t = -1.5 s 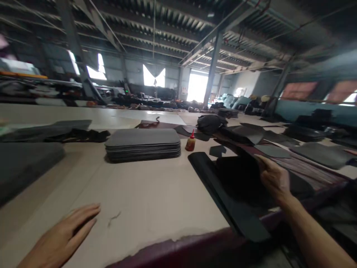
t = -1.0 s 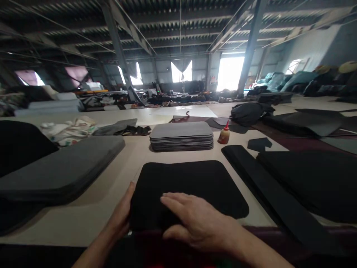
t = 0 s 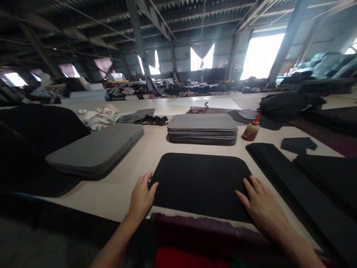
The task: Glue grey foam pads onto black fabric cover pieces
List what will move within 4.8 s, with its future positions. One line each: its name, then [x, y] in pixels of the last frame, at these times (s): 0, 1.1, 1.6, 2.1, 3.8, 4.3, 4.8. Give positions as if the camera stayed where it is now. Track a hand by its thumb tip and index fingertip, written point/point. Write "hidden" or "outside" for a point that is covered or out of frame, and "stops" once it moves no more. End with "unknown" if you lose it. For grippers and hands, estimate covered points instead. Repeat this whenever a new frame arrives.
glue bottle with red nozzle: [251, 131] [251, 131] [251, 131] [251, 131] [252, 129] [247, 141] [236, 169]
right hand: [240, 196]/[238, 188] [238, 191]/[240, 180] [237, 191]/[243, 179] [239, 191]/[239, 178] [245, 129]/[252, 130] unknown

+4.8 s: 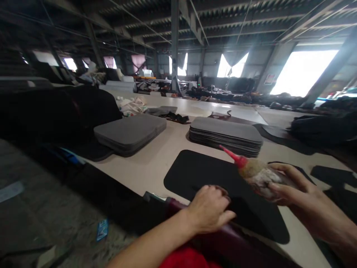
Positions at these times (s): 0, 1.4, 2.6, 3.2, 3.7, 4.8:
glue bottle with red nozzle: [261, 177] [190, 178] [198, 146] [217, 147] [265, 161] [320, 196]
left hand: [238, 218]/[231, 204] [224, 227]/[215, 186] unknown
right hand: [268, 182]/[266, 168] [192, 176]/[193, 169] [197, 145]/[199, 141] [215, 144]/[218, 141] [260, 157]/[263, 153] [311, 189]/[314, 186]

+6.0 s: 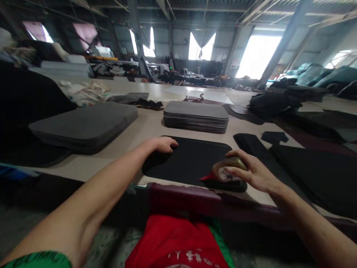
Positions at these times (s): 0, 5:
glue bottle with red nozzle: [228, 170] [234, 121]
long black fabric strip: [268, 160] [258, 160]
right hand: [227, 168]/[226, 158] [257, 138]/[258, 142]

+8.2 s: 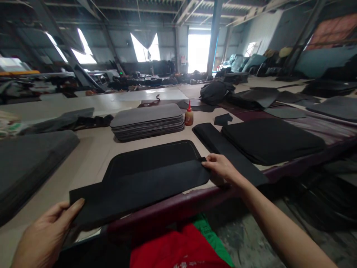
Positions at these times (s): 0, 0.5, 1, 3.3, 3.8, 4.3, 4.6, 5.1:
long black fabric strip: [148, 190] [151, 186] [152, 187] [163, 188] [163, 186] [164, 188] [151, 185] [151, 185]

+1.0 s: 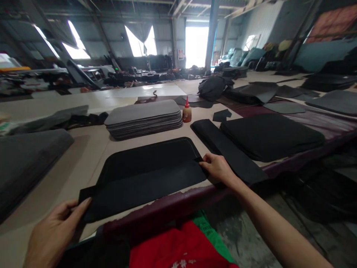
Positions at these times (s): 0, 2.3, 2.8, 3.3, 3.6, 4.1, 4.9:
long black fabric strip: [150, 186] [161, 187] [161, 185] [162, 187] [147, 186] stops

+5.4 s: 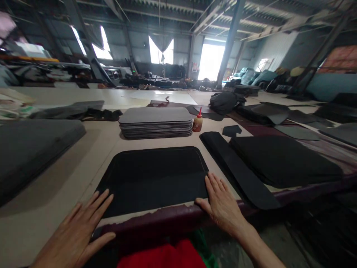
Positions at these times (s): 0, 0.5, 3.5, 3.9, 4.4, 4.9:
glue bottle with red nozzle: [197, 123] [197, 123] hidden [146, 176] [125, 188] [113, 193]
left hand: [112, 231]/[112, 199] [111, 230]/[112, 199] [87, 223]/[101, 197] [90, 216]/[100, 194] stops

